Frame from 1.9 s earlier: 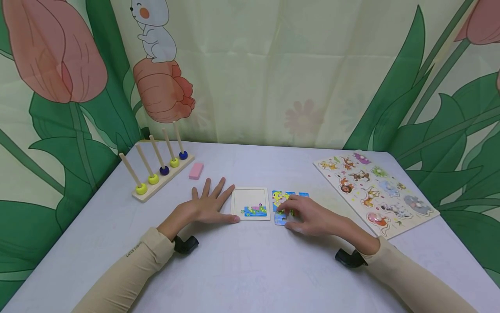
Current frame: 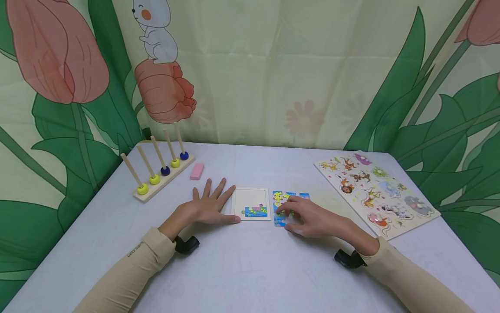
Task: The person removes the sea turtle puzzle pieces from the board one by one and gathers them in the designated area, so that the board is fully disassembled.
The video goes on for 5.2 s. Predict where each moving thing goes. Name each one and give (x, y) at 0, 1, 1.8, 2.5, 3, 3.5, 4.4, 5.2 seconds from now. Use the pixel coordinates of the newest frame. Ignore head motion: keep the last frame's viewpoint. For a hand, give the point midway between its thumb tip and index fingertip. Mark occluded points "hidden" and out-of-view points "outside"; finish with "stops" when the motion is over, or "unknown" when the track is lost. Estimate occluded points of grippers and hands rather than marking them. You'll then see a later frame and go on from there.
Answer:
right hand: (284, 223) (259, 212) (253, 212) stops

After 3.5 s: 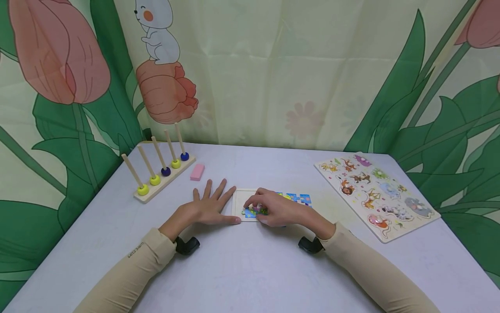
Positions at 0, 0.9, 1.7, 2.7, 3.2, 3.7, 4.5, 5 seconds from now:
blue and green edge puzzle piece: (250, 213) (251, 213) (250, 212) (282, 215) (296, 222) stops
right hand: (253, 214) (253, 213) (252, 214) (284, 218) (298, 225) stops

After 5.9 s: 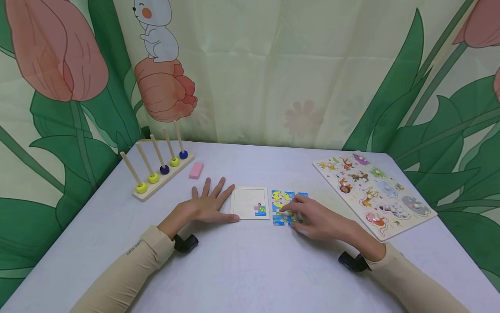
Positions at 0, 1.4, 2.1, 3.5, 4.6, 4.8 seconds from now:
pink, green and blue corner puzzle piece: (260, 210) (261, 210) (260, 210) (269, 211) (301, 215) (305, 216)
right hand: (289, 221) (264, 212) (264, 212) (272, 212) (305, 221) (310, 222)

